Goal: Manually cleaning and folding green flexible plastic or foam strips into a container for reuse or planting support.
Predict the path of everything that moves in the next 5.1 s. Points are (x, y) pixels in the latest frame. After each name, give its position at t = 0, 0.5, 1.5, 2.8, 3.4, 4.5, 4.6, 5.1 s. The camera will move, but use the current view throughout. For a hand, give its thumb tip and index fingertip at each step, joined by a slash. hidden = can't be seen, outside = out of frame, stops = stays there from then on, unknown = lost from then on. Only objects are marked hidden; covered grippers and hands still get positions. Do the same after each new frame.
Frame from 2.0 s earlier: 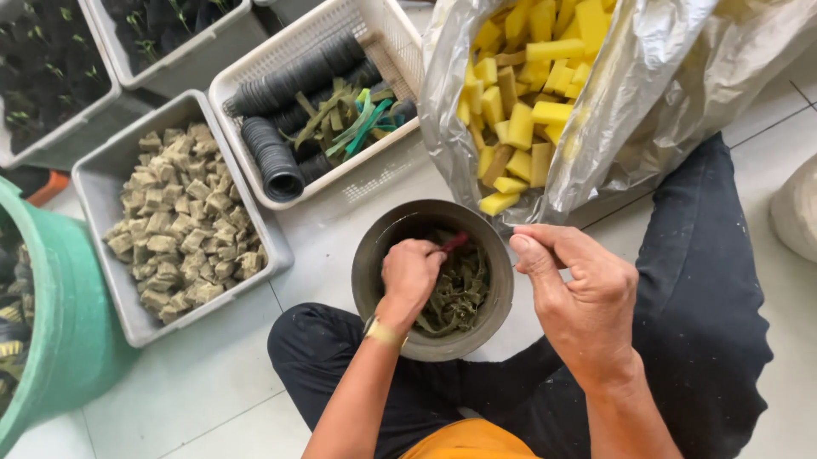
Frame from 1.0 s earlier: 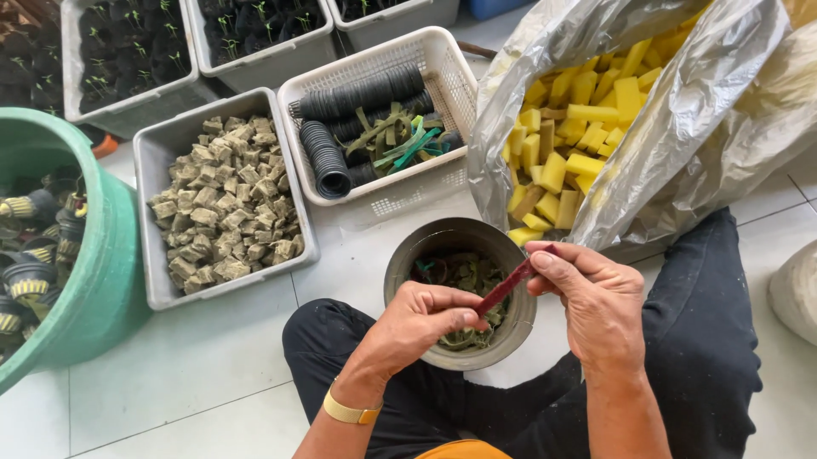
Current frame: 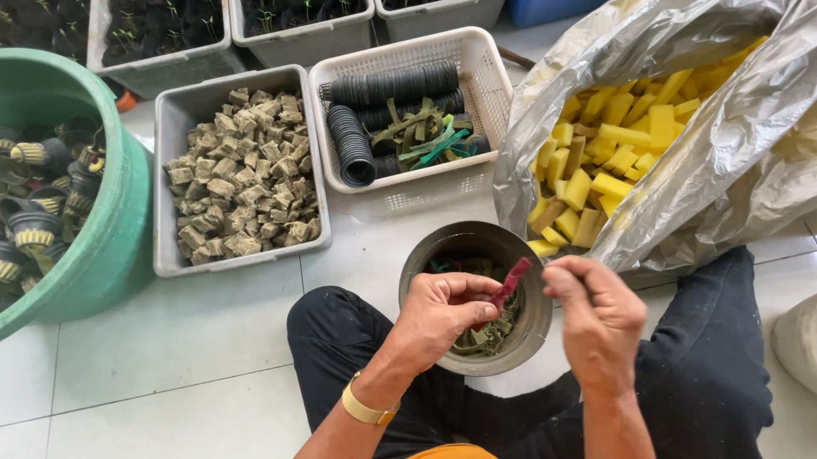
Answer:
dark red fabric strip: (503, 293) (503, 302) (501, 307) (515, 310) (500, 284) (502, 306) stops
left hand: (495, 308)/(503, 292) (497, 308)/(503, 295) (499, 316)/(510, 288) (501, 285)/(506, 266) (482, 274)/(485, 273) (493, 307)/(498, 285) (496, 310)/(501, 289) (498, 314)/(503, 302)
right hand: (547, 274)/(544, 269) (541, 276)/(540, 273) (524, 288)/(525, 281) (527, 295)/(514, 290) (538, 290)/(539, 284) (511, 300)/(519, 285) (512, 299)/(518, 288) (515, 293)/(519, 288)

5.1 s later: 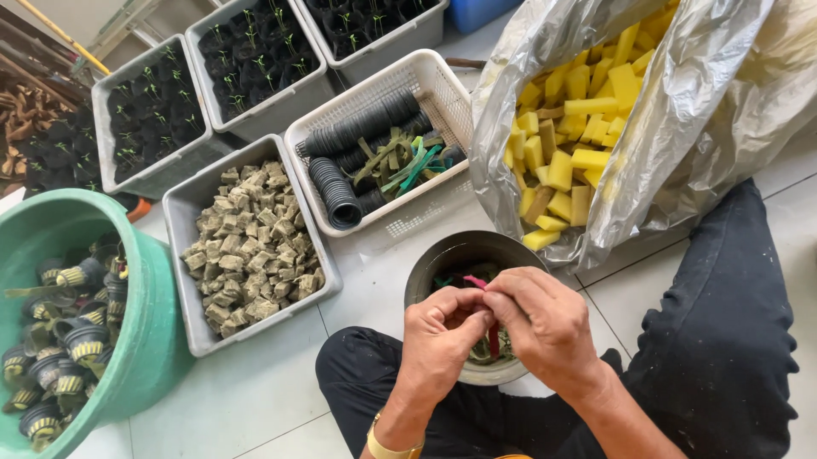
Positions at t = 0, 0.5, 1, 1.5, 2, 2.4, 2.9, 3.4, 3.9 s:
dark red fabric strip: (489, 310) (459, 279) (483, 300) (460, 284) (465, 280) (450, 276) (453, 285) (445, 281) (440, 276)
left hand: (489, 313)/(493, 300) (456, 287)/(456, 277) (477, 304)/(481, 288) (446, 288)/(452, 280) (472, 294)/(470, 279) (441, 278)/(448, 272) (442, 288)/(450, 280) (428, 281)/(436, 274) (435, 286)/(436, 263)
right hand: (491, 291)/(494, 285) (485, 298)/(490, 280) (492, 297)/(492, 279) (527, 278)/(513, 275) (488, 294)/(487, 285) (529, 269)/(520, 264) (529, 266)/(523, 264) (499, 286)/(498, 279) (473, 302)/(478, 270)

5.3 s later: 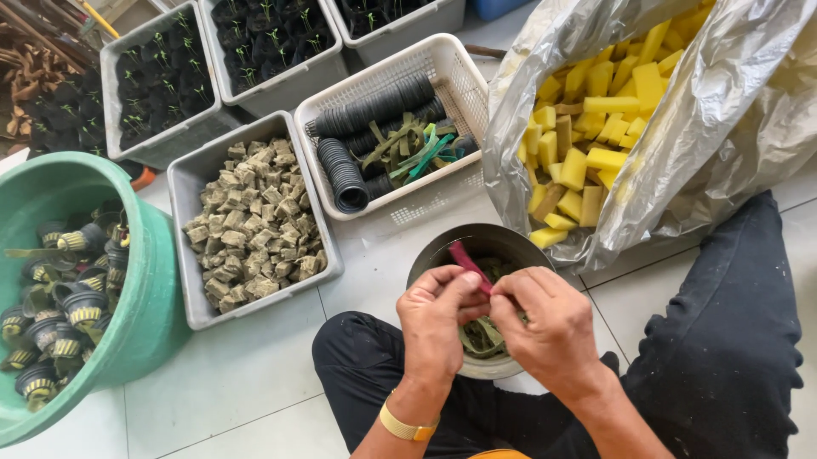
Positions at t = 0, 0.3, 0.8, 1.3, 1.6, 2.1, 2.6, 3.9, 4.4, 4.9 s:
dark red fabric strip: (475, 272) (455, 270) (471, 266) (474, 270) (467, 269) (460, 265) (407, 150) (418, 150) stops
olive green fabric strip: hidden hidden hidden hidden hidden hidden hidden (505, 313) (498, 318) (487, 295)
left hand: (469, 276)/(466, 271) (436, 261)/(436, 255) (471, 276)/(448, 242) (466, 274)/(468, 259) (459, 266)/(457, 251) (448, 264)/(444, 244) (399, 165)/(399, 144) (509, 290)/(513, 282) (504, 298)/(507, 294) (483, 265)/(491, 262)
right hand: (499, 294)/(501, 289) (514, 285)/(518, 277) (493, 297)/(497, 286) (501, 291)/(507, 280) (514, 288)/(518, 288) (494, 298)/(497, 295) (543, 268)/(544, 271) (525, 282)/(521, 272) (568, 258)/(552, 262) (556, 262)/(554, 264)

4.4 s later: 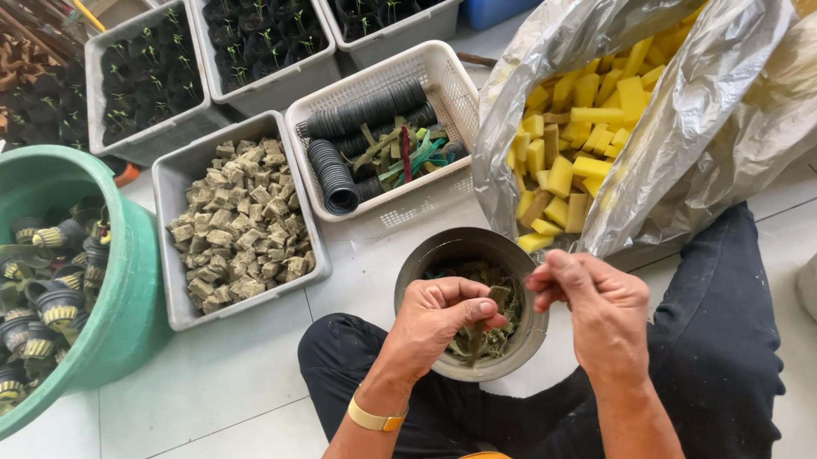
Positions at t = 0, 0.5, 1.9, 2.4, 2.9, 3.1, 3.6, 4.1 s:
olive green fabric strip: (483, 321) (471, 299) (475, 271) (460, 265) (455, 260) (487, 271) (505, 295) (498, 280)
left hand: (488, 301)/(491, 297) (467, 268)/(476, 266) (470, 263)/(470, 253) (440, 244)/(439, 233) (438, 248)/(439, 235) (470, 272)/(477, 258) (495, 277)/(508, 267) (473, 266)/(492, 255)
right hand: (552, 262)/(536, 266) (540, 266)/(538, 268) (483, 290)/(486, 277) (491, 292)/(493, 268) (486, 297)/(498, 289) (483, 286)/(497, 264) (506, 288)/(501, 283) (504, 283)/(505, 268)

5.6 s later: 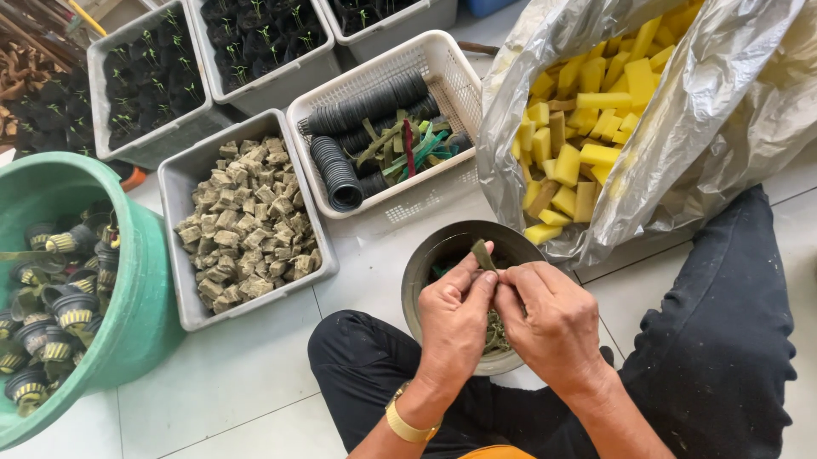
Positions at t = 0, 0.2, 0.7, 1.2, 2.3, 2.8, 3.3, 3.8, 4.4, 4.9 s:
olive green fabric strip: (495, 274) (479, 273) (464, 255) (460, 256) (442, 208) (461, 233) (447, 231) (399, 140) (428, 143) (428, 143)
left hand: (491, 273)/(489, 244) (464, 259)/(463, 233) (451, 254)/(455, 227) (459, 259)/(466, 254) (448, 220)/(450, 214) (469, 251)/(470, 246) (453, 244)/(455, 238) (407, 160)/(403, 149) (441, 344)/(456, 344) (454, 303)/(457, 298)
right hand: (502, 281)/(503, 274) (516, 291)/(520, 289) (500, 292)/(505, 278) (515, 281)/(521, 283) (493, 282)/(503, 259) (499, 278)/(493, 270) (485, 285)/(482, 273) (489, 291)/(486, 302) (522, 280)/(522, 269) (522, 271)/(518, 267)

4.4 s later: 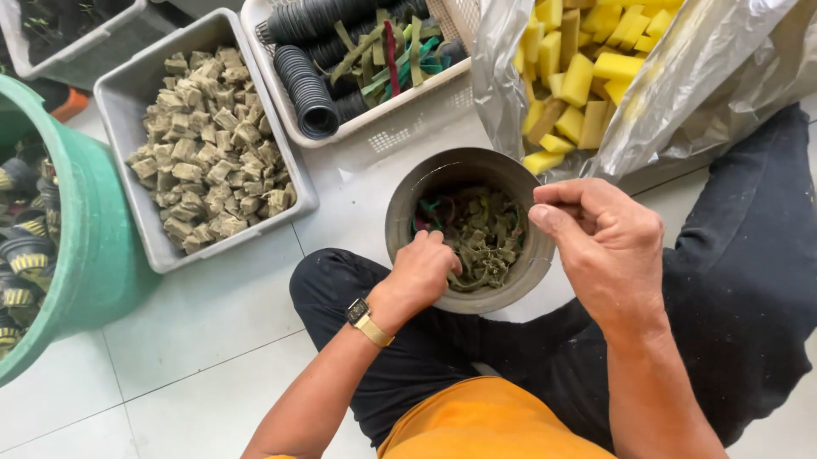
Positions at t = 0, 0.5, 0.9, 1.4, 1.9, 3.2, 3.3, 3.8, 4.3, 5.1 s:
olive green fabric strip: hidden (467, 220) (513, 196) (522, 209) (502, 221) (518, 264) (508, 249) (505, 268) (499, 245) (493, 206)
left hand: (440, 274)/(457, 274) (455, 235)/(459, 228) (485, 243)/(490, 230) (492, 245)/(485, 206) (491, 223)/(495, 215) (496, 238)/(495, 222) (492, 235)/(491, 217) (492, 256)/(498, 239) (492, 243)/(496, 234) (483, 214)/(482, 206)
right hand: (537, 209)/(538, 194) (539, 197)/(534, 193) (513, 204)/(507, 192) (539, 201)/(541, 186) (504, 230)/(518, 219) (581, 187)/(572, 184) (569, 200)/(567, 193) (562, 189)/(554, 191) (522, 228)/(516, 224) (515, 219)/(523, 213)

